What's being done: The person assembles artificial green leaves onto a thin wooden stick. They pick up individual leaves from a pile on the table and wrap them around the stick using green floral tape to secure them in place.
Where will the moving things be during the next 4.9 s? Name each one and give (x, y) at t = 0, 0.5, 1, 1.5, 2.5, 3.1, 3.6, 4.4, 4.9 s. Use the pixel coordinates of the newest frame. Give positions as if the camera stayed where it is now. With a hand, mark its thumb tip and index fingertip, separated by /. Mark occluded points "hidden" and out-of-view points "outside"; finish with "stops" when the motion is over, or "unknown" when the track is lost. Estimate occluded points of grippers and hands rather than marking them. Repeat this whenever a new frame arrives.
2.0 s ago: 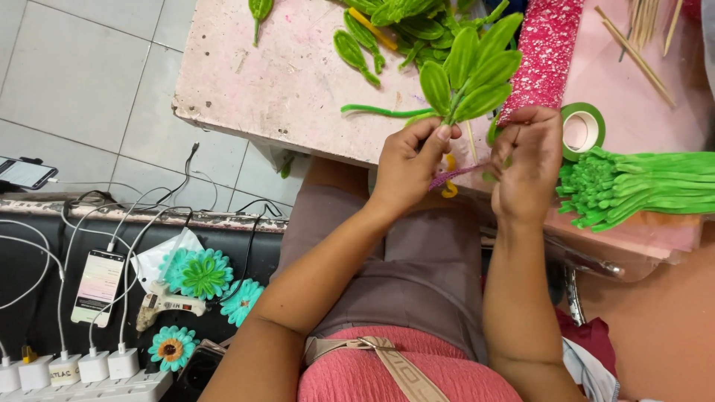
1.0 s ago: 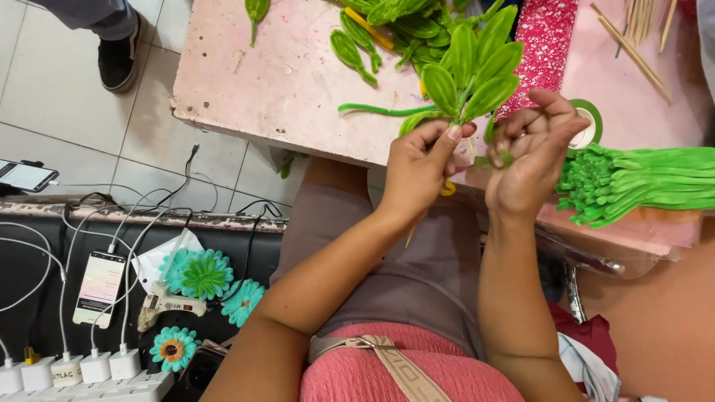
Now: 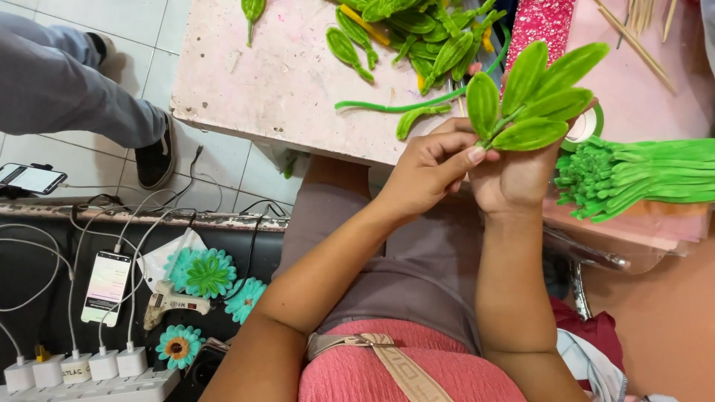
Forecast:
green leaf sprig on wooden stick: (499, 125) (496, 125) (484, 118) (469, 99) (491, 115) (508, 141) (508, 135) (524, 125) (515, 114)
left hand: (484, 148)/(491, 154) (478, 151)/(479, 166) (470, 143)/(473, 162) (451, 122)/(458, 120) (472, 138)/(475, 137) (486, 145)/(477, 181) (487, 144)/(469, 133) (487, 152)/(488, 148) (494, 138)/(490, 136)
right hand: (592, 111)/(506, 69) (559, 112)/(496, 105) (531, 103)/(478, 135) (485, 149)/(492, 139) (479, 126)/(495, 125) (489, 154)/(508, 135) (490, 147)/(510, 149) (492, 152)/(498, 138) (503, 133)/(512, 135)

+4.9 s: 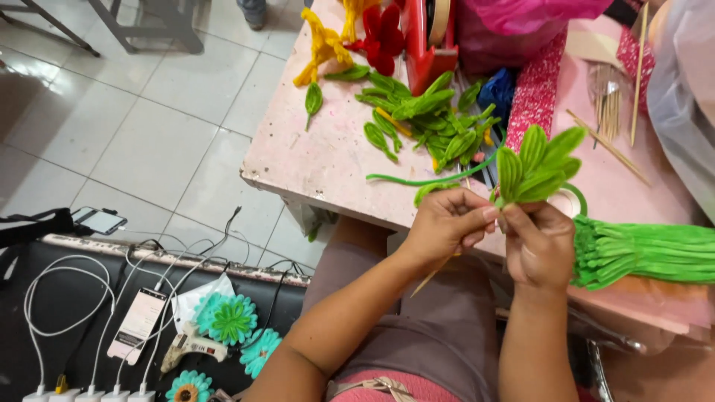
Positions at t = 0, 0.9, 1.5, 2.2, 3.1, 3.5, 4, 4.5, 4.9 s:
green leaf sprig on wooden stick: (513, 192) (516, 191) (518, 183) (510, 185) (506, 182) (516, 176) (547, 182) (579, 182) (550, 178)
left hand: (496, 209)/(493, 208) (494, 203)/(492, 216) (495, 203)/(490, 210) (490, 207)/(480, 197) (482, 202)/(483, 208) (481, 202)/(479, 204) (526, 180)/(546, 133) (582, 170)/(593, 136) (516, 196)/(514, 195)
right hand: (506, 208)/(513, 209) (509, 206)/(505, 191) (511, 199)/(505, 199) (499, 193)/(500, 204) (492, 193)/(489, 195) (498, 192)/(498, 196) (529, 188)/(529, 206) (542, 195)/(546, 213) (534, 193)/(534, 199)

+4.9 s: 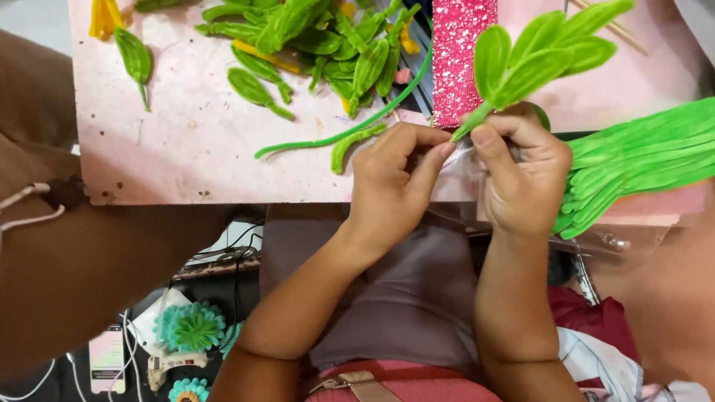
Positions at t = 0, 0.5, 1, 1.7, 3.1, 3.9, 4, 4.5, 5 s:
green leaf sprig on wooden stick: (494, 100) (546, 91) (537, 94) (535, 89) (503, 78) (496, 59) (496, 59) (510, 48) (498, 42)
roll of green floral tape: (534, 118) (534, 118) (534, 118) hidden (467, 168) (454, 174) (454, 173) (453, 175) (440, 182)
left hand: (448, 145)/(446, 143) (485, 148)/(477, 143) (487, 142)/(486, 154) (485, 154)/(475, 154) (451, 131)/(451, 148) (437, 130)/(443, 135) (437, 129)/(444, 134) (436, 140)/(437, 138) (436, 130)/(434, 130)
right hand: (477, 125)/(478, 131) (501, 121)/(503, 130) (504, 123)/(503, 135) (495, 122)/(502, 133) (454, 134)/(449, 142) (446, 124)/(433, 127) (451, 124)/(437, 123) (452, 121)/(442, 115) (440, 119)/(429, 108)

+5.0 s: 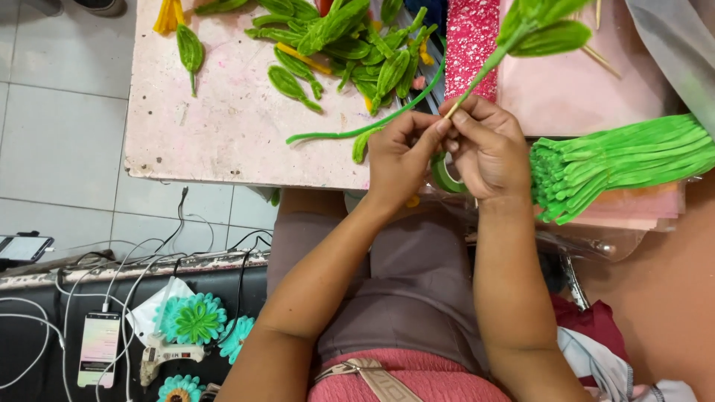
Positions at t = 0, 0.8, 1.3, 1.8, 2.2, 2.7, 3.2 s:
green leaf sprig on wooden stick: (505, 49) (427, 37) (254, 42) (354, 95) (393, 131) (396, 140) (399, 141)
roll of green floral tape: (450, 172) (436, 167) (437, 168) (420, 169) (420, 169) (428, 167) (437, 165)
left hand: (451, 120)/(449, 121) (385, 121)/(395, 125) (261, 128)/(261, 124) (331, 167)/(340, 164) (394, 183)/(373, 151) (393, 159)/(393, 166) (396, 163)/(385, 169)
right hand: (454, 114)/(444, 105) (472, 91)/(437, 87) (485, 86)/(433, 84) (410, 104)/(427, 64) (388, 136)/(398, 120) (416, 137)/(418, 144) (397, 186)/(401, 165)

